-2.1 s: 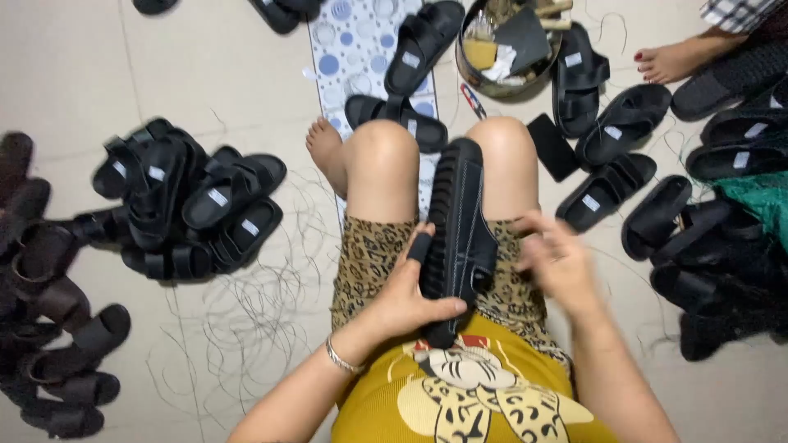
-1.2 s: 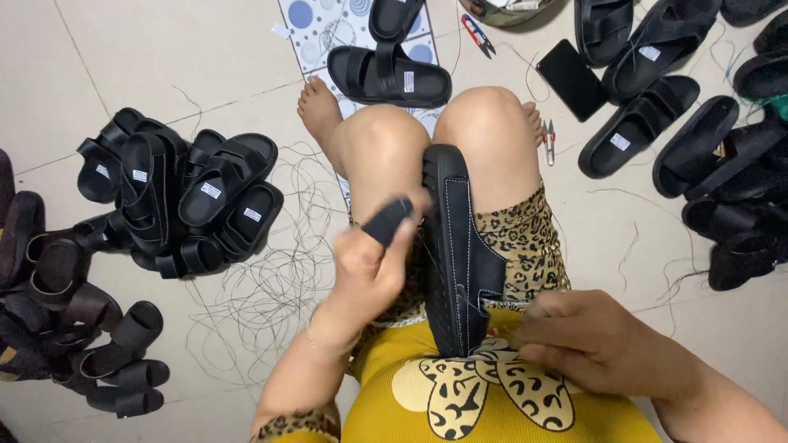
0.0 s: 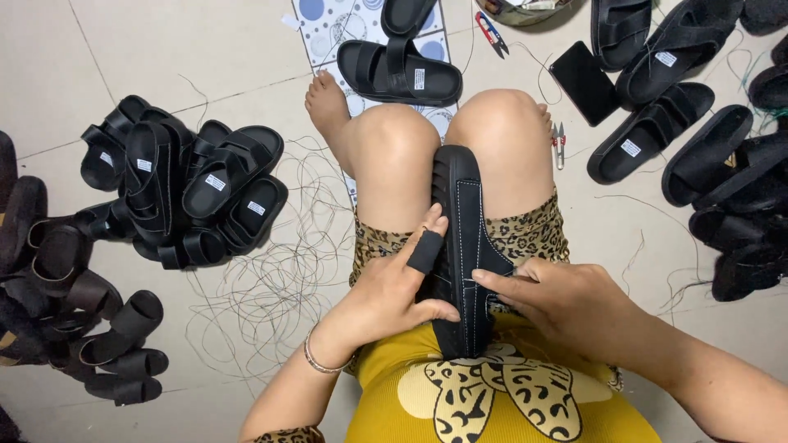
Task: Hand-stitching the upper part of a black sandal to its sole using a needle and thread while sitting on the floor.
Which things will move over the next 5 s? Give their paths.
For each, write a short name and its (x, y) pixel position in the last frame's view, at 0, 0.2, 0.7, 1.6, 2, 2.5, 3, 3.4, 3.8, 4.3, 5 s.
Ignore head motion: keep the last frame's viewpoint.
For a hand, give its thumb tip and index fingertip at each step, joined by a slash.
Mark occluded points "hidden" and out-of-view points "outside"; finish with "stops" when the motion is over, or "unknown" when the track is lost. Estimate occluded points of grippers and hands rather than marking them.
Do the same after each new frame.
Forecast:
stitching awl: (523, 273) (520, 277) (486, 274) (553, 285) (537, 273) (778, 139) (683, 179) (614, 208) (523, 269) (520, 274) (496, 269)
thin stitching thread: (468, 282) (468, 282) (446, 273) (466, 280) (491, 290) (484, 277) (451, 238) (470, 263) (455, 268) stops
left hand: (460, 318)/(441, 217) (464, 313)/(443, 216) (460, 301)/(438, 245) (408, 268)/(396, 251) (493, 311)/(473, 305) (428, 298)/(409, 336) (390, 159)/(415, 157) (306, 154)/(312, 176) (456, 295)/(440, 198) (467, 300)/(450, 204) (451, 273)/(450, 268)
right hand: (522, 304)/(485, 276) (514, 327)/(484, 271) (481, 276)/(466, 250) (519, 298)/(516, 305) (510, 288)/(493, 291) (753, 126)/(751, 110) (538, 325)/(522, 319) (575, 202)/(581, 185) (524, 293)/(485, 267) (534, 316)/(487, 265) (501, 278)/(484, 246)

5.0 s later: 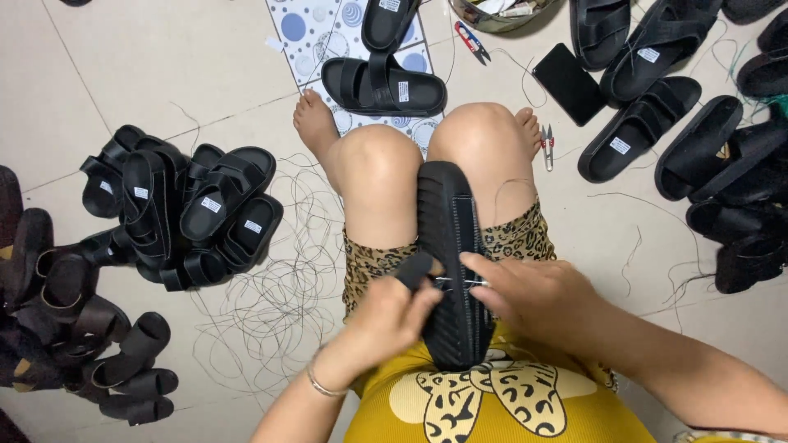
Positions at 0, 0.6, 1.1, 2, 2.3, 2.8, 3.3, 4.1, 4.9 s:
stitching awl: (478, 281) (533, 302) hidden hidden (609, 206) (513, 268) (507, 273) (472, 276) (528, 285)
thin stitching thread: (442, 279) (453, 279) (454, 272) (398, 230) (445, 272) (439, 275) (439, 275) (441, 274) (463, 278)
left hand: (435, 286)/(434, 281) (347, 260)/(339, 242) (405, 285)/(411, 269) (310, 108)/(340, 116) (266, 152)/(272, 181) (382, 237)/(348, 201) (447, 304)/(422, 210) (430, 268)/(438, 279) (471, 308)/(444, 324)
right hand: (484, 289)/(465, 259) (506, 315)/(511, 329) (484, 247)/(482, 243) (502, 305)/(497, 334) (587, 181)/(593, 149) (507, 288)/(476, 265) (510, 288)/(471, 269) (480, 282)/(468, 254) (489, 298)/(490, 304)

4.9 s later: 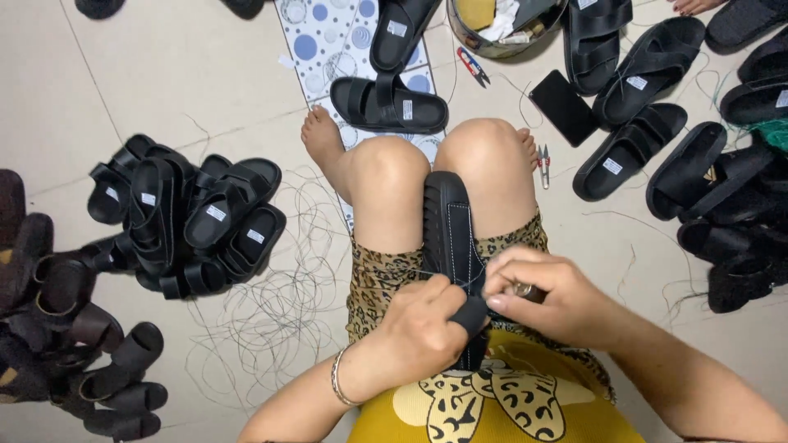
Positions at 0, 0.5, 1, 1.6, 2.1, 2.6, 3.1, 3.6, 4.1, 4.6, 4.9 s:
stitching awl: (527, 290) (506, 280) (689, 165) (630, 190) (578, 211) (506, 263) (503, 271) (453, 263) (482, 271) (454, 263) (472, 266)
thin stitching thread: (465, 283) (452, 285) (466, 278) (423, 233) (447, 274) (436, 265) (436, 265) (436, 265) (445, 266) (436, 272) (436, 269)
left hand: (473, 312)/(447, 327) (453, 347)/(438, 352) (411, 281)/(408, 291) (368, 161)/(391, 155) (286, 176)/(271, 166) (451, 306)/(426, 203) (453, 307)/(426, 206) (446, 307)/(417, 198) (404, 338)/(413, 336) (459, 324)/(447, 333) (440, 299)/(457, 292)
right hand: (490, 302)/(491, 309) (475, 295)/(469, 306) (665, 142)/(652, 149) (517, 301)/(493, 304) (566, 216)/(557, 171) (506, 284)/(470, 265) (517, 300)/(472, 265) (457, 273)/(451, 249) (492, 278)/(472, 255) (462, 270)/(442, 245) (470, 276)/(464, 244)

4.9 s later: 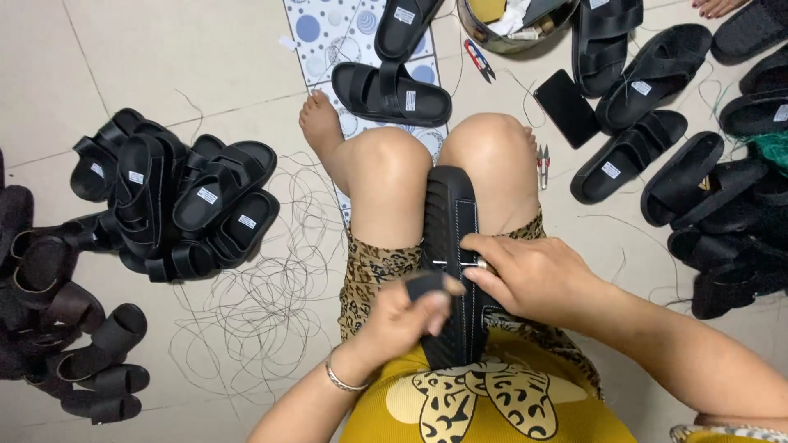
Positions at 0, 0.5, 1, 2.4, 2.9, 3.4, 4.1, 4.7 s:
stitching awl: (475, 263) (526, 258) (596, 262) hidden hidden (513, 253) (446, 251) (516, 263)
thin stitching thread: (441, 266) (460, 265) (462, 271) (453, 272) (446, 258) (442, 260) (462, 265) (477, 269)
left hand: (443, 297)/(461, 290) (416, 275)/(395, 235) (322, 238)/(322, 224) (389, 179)/(384, 148) (296, 123)/(314, 142) (438, 276)/(413, 178) (452, 283)/(430, 182) (446, 271)/(453, 252)
right hand: (473, 274)/(468, 241) (550, 268)/(518, 241) (561, 267)/(545, 265) (507, 291)/(501, 285) (530, 200)/(527, 246) (509, 278)/(475, 254) (452, 256)/(464, 250) (544, 279)/(507, 252)

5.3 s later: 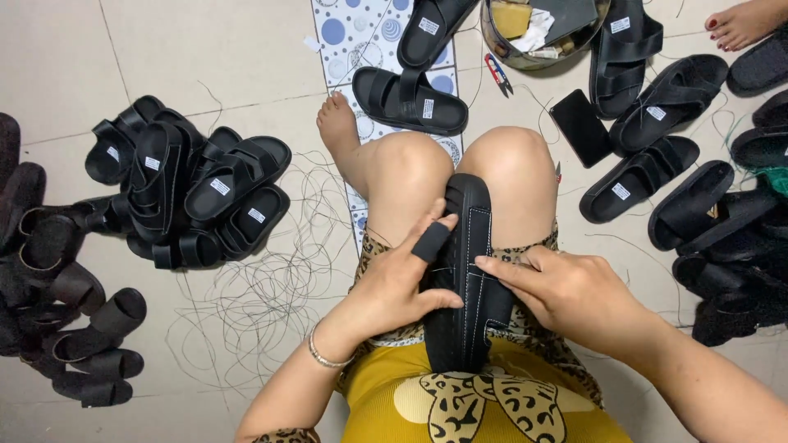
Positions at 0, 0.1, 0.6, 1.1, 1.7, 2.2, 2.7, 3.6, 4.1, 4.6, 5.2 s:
stitching awl: (523, 263) (521, 263) (494, 262) hidden hidden (605, 257) (517, 277) (530, 270) hidden hidden (524, 264)
thin stitching thread: (480, 278) (480, 278) (448, 270) (486, 267) (462, 259) (464, 265) (462, 263) (475, 268) (476, 260) (497, 257) (515, 243)
left hand: (463, 305)/(453, 214) (463, 303)/(454, 209) (428, 306)/(436, 285) (434, 259)/(436, 230) (383, 230)/(371, 204) (414, 256)/(417, 234) (415, 257)/(415, 229) (452, 309)/(401, 318) (443, 294)/(403, 311) (333, 231)/(318, 208) (462, 294)/(457, 201)
right hand: (513, 286)/(483, 262) (512, 288)/(483, 262) (487, 274)/(485, 245) (621, 275)/(602, 231) (532, 310)/(520, 311) (565, 244)/(560, 242) (523, 281)/(505, 266) (507, 280)/(495, 235) (540, 223)/(531, 266) (566, 252)/(548, 218) (538, 284)/(493, 259)

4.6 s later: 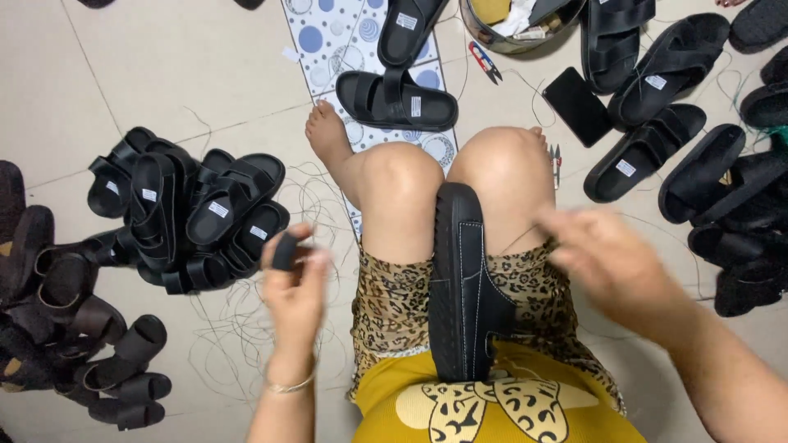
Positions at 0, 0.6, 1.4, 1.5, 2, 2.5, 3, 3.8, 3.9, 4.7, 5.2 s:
stitching awl: hidden (521, 267) (508, 266) (507, 265) (500, 270) (472, 258) (497, 270) (538, 249) (531, 251) (500, 268) (495, 259)
thin stitching thread: (492, 262) (511, 245) (451, 269) (450, 280) (482, 285) (468, 282) (466, 269) (489, 253) (483, 257) hidden hidden
left hand: (323, 252)/(306, 232) (459, 305)/(445, 210) (444, 286)/(429, 265) (436, 294)/(417, 303) (475, 326)/(474, 316) (465, 318)/(465, 317) (454, 283)/(451, 245) (469, 284)/(469, 311) (464, 274)/(458, 310) (469, 313)/(451, 323) (385, 271)/(398, 274)
right hand: (562, 252)/(543, 216) (538, 286)/(488, 265) (493, 278)/(482, 241) (496, 278)/(486, 241) (511, 276)/(485, 248) (476, 270)/(472, 236) (511, 283)/(489, 248) (501, 257)/(501, 260) (497, 259)/(495, 265) (463, 280)/(471, 285) (464, 265)/(449, 261)

